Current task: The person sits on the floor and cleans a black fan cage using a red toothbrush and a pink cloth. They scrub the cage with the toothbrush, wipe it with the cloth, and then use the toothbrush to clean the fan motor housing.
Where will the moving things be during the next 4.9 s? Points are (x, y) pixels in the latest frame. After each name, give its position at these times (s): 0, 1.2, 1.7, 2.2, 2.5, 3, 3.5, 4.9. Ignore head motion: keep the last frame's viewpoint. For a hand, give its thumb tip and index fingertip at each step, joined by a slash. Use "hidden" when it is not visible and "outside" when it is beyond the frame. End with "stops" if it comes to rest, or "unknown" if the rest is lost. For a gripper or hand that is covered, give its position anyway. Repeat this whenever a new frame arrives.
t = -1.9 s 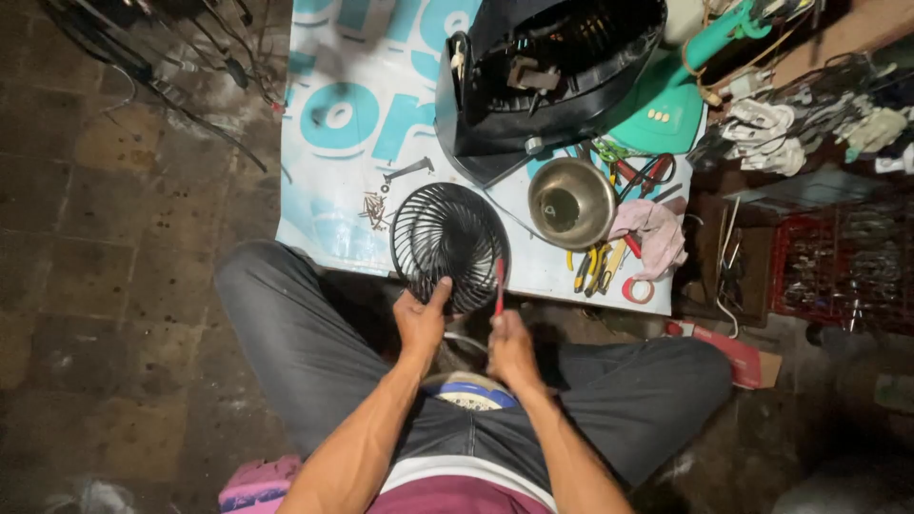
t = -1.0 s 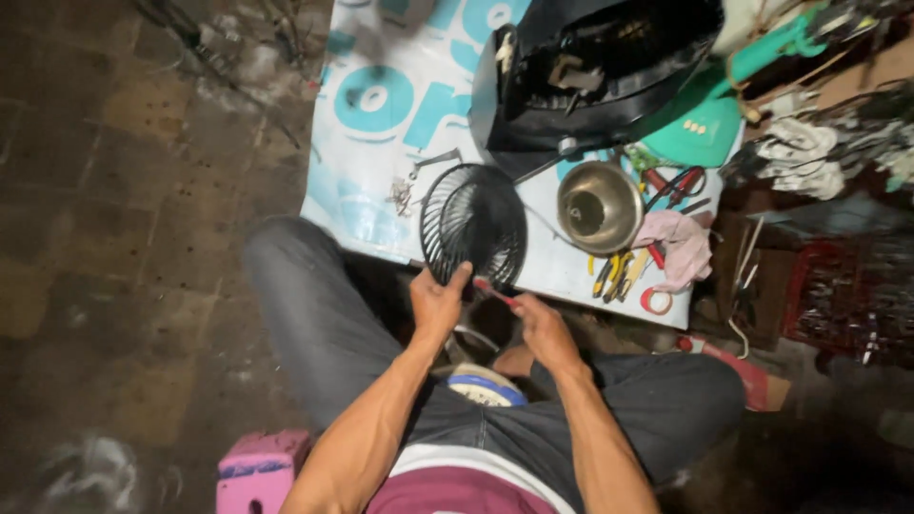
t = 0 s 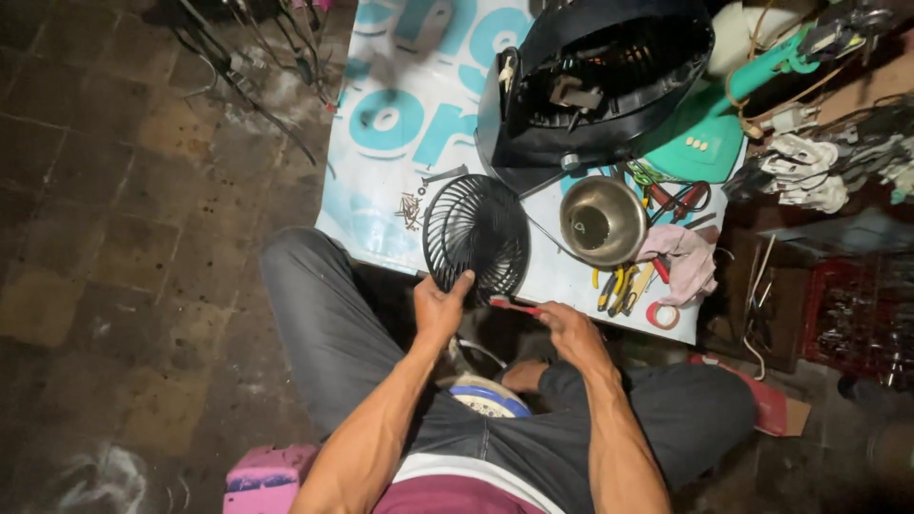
black round fan cage: (476, 238) (472, 233) (462, 235) (467, 237) (463, 236) (464, 234) (473, 236) (455, 218)
red toothbrush: (523, 308) (514, 294) (510, 308) (487, 282) (483, 299) (488, 305) (493, 298) (509, 306)
left hand: (465, 279)/(457, 290) (459, 275)/(454, 282) (448, 265)/(452, 272) (459, 265)/(466, 280) (449, 262)/(462, 275) (449, 260)/(461, 275) (468, 270)/(476, 280) (452, 267)/(463, 267)
right hand: (543, 317)/(533, 312) (538, 308)/(530, 304) (530, 321)/(528, 311) (500, 309)/(494, 304) (496, 328)/(493, 324) (504, 330)/(500, 321) (507, 324)/(505, 319) (525, 326)/(518, 331)

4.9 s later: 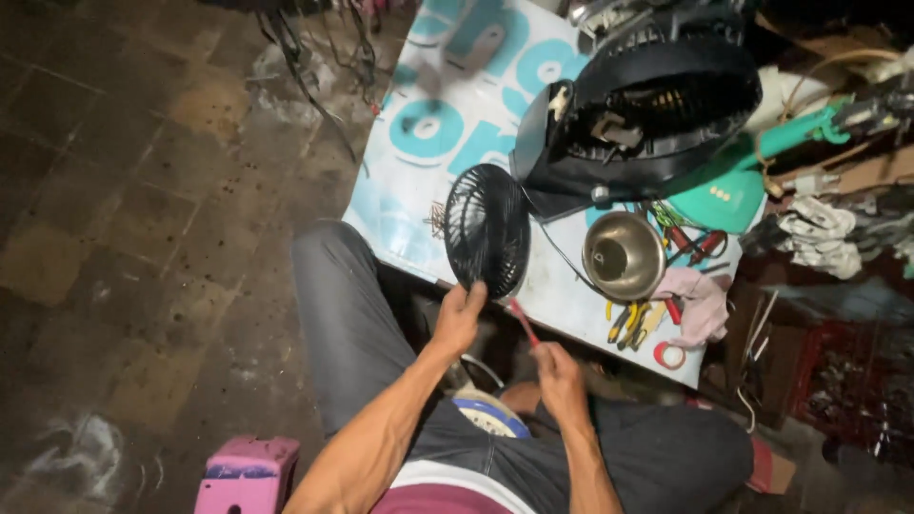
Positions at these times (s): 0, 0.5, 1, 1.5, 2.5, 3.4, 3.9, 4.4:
black round fan cage: (487, 233) (502, 255) (508, 253) (509, 248) (523, 260) (511, 254) (517, 263) (507, 251)
red toothbrush: (526, 326) (508, 306) (507, 323) (505, 311) (514, 314) (528, 320) (525, 328) (552, 335)
left hand: (479, 281)/(487, 281) (501, 318)/(493, 304) (501, 320)/(496, 303) (507, 315)/(499, 297) (512, 330)/(516, 296) (514, 324)/(504, 294) (501, 302)/(500, 293) (483, 294)/(484, 279)
right hand: (540, 348)/(532, 351) (528, 326)/(517, 330) (527, 346)/(517, 350) (518, 336)/(509, 344) (518, 334)/(502, 359) (540, 351)/(530, 369) (535, 357)/(535, 335) (558, 369)/(562, 348)

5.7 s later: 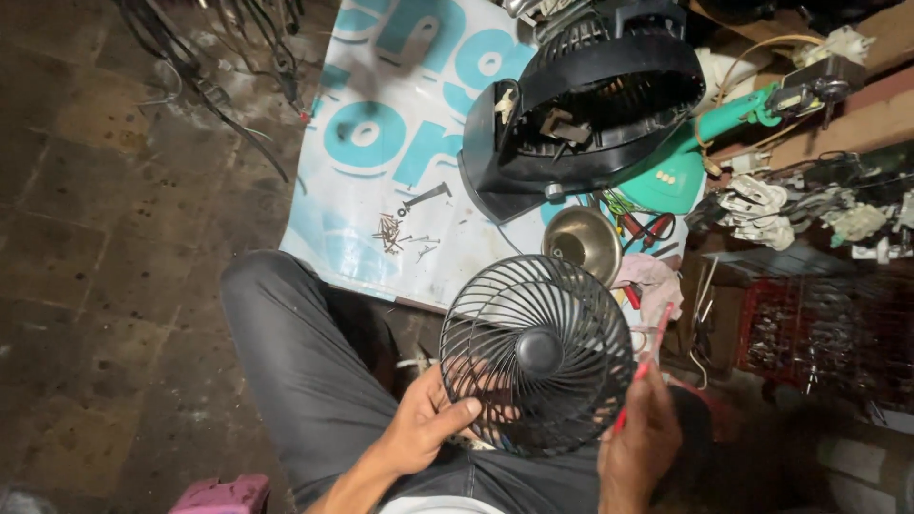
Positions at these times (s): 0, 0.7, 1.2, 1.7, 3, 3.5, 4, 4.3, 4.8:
black round fan cage: (536, 354) (557, 360) (552, 363) (556, 375) (534, 343) (537, 351) (523, 349) (513, 344) (482, 325)
red toothbrush: (646, 363) (700, 396) (676, 406) (701, 396) (609, 329) (558, 350) (544, 358) (527, 355) (541, 350)
left hand: (477, 404)/(489, 371) (482, 390)/(487, 358) (479, 389)/(484, 348) (481, 375)/(486, 341) (498, 389)/(503, 377) (496, 394)/(492, 396) (487, 389)/(487, 386) (487, 385)/(486, 389) (467, 383)/(474, 341)
right hand: (641, 381)/(650, 359) (656, 434)/(650, 405) (644, 408)/(625, 439) (647, 411)/(662, 386) (615, 376)/(619, 345) (575, 371)/(568, 351) (562, 363)/(554, 356) (553, 359)/(543, 352) (584, 373)/(565, 365)

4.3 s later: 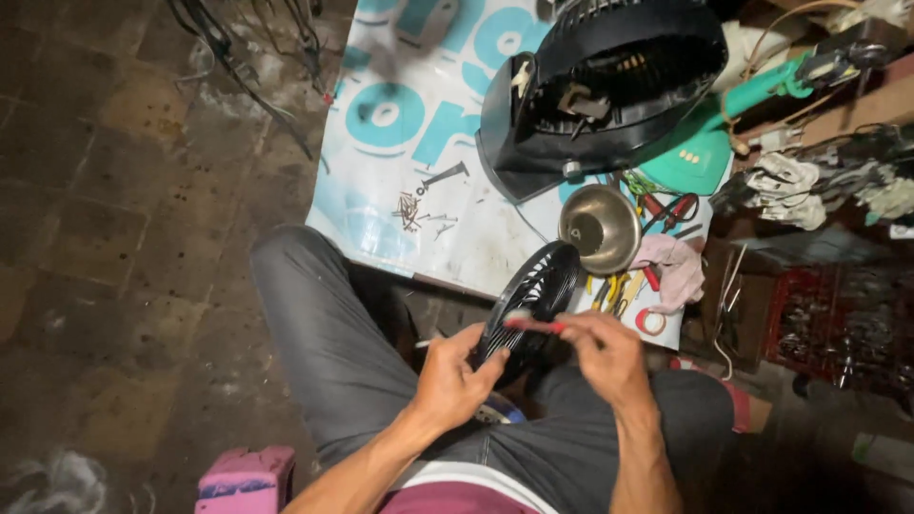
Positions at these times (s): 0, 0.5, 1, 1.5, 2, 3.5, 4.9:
black round fan cage: (528, 311) (499, 292) (515, 311) (517, 287) (507, 265) (523, 301) (519, 354)
red toothbrush: (543, 326) (556, 317) (607, 293) (621, 267) (539, 341) (635, 329) (588, 280)
left hand: (502, 350)/(501, 353) (483, 348)/(490, 307) (476, 353)/(476, 334) (482, 298)/(505, 314) (479, 286)/(482, 303) (490, 344)/(495, 338) (488, 382)/(487, 372)
right hand: (569, 329)/(559, 323) (599, 339)/(579, 331) (619, 304)/(610, 298) (615, 299)/(599, 280) (558, 358)/(563, 342) (666, 350)/(670, 337) (621, 293)/(604, 282)

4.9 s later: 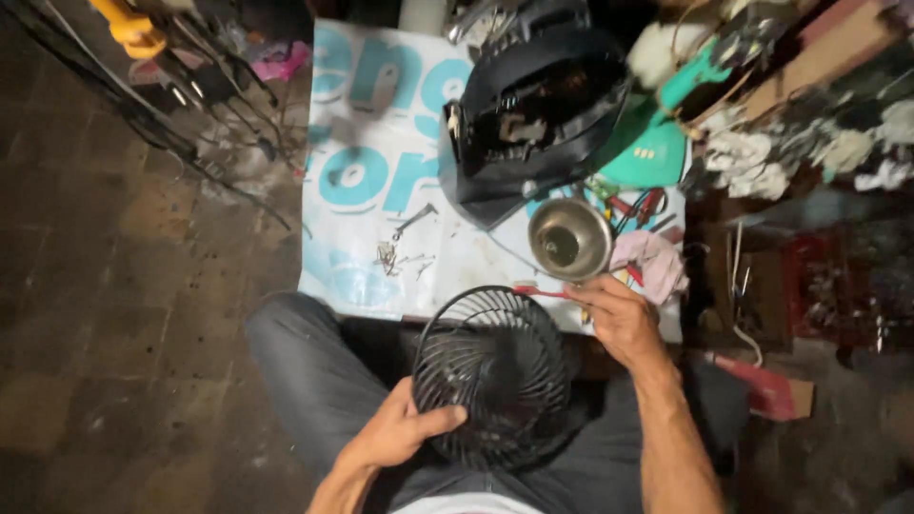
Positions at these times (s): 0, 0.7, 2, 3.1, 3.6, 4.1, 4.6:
black round fan cage: (491, 377) (487, 359) (452, 325) (488, 272) (488, 349) (507, 328) (490, 304)
red toothbrush: (551, 294) (523, 304) (527, 278) hidden hidden hidden hidden
pink cloth: (650, 263) (650, 263) (650, 263) (472, 259) (499, 307) (552, 237) (602, 255)
left hand: (464, 409)/(464, 400) (463, 366)/(465, 358) (421, 325)/(419, 322) (449, 321)/(465, 347) (540, 411)/(509, 360) (488, 361)/(492, 349) (391, 318)/(416, 262)
right hand: (584, 300)/(567, 293) (548, 325)/(538, 306) (544, 310)/(534, 283) (464, 339)/(483, 279) (506, 315)/(480, 275) (575, 219)/(535, 209) (602, 245)/(587, 256)

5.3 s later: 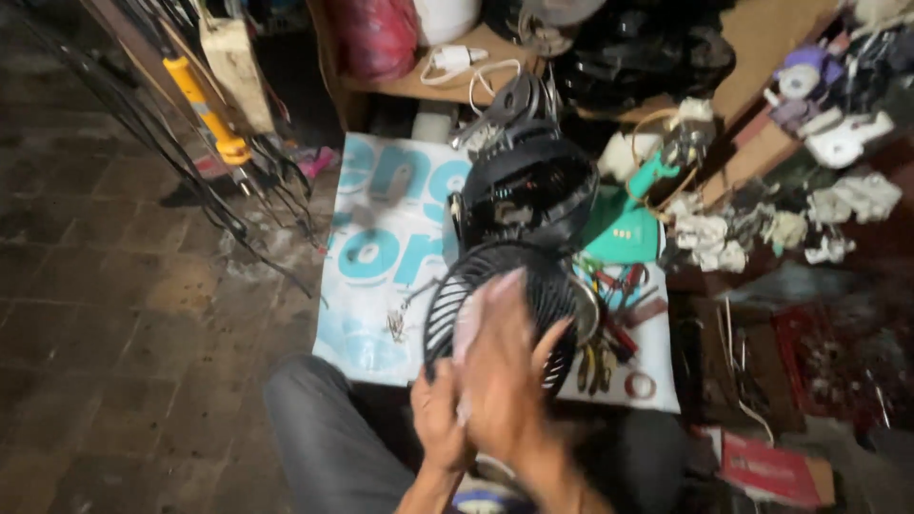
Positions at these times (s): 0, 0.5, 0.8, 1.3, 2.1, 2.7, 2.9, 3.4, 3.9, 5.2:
black round fan cage: (501, 320) (483, 354) (488, 342) (491, 353) (493, 318) (493, 339) (495, 350) (493, 362) (506, 399) (494, 397)
pink cloth: (481, 321) (504, 296) (544, 365) (523, 358) (556, 368) (567, 367) (519, 344) (509, 391) (530, 323) (511, 323)
left hand: (441, 362)/(459, 385) (429, 368)/(455, 354) (419, 362)/(447, 348) (450, 413)/(480, 357) (512, 391)/(517, 378) (432, 354)/(447, 325) (437, 359)/(460, 340) (445, 386)/(463, 366) (482, 410)/(500, 392) (455, 396)/(463, 389)
right hand: (457, 354)/(488, 293) (479, 358)/(474, 314) (550, 369)/(549, 357) (524, 339)/(521, 340) (565, 349)/(560, 327) (584, 368)/(583, 332) (513, 351)/(499, 333) (497, 369)/(494, 366) (532, 305)/(555, 295) (519, 321)/(516, 315)

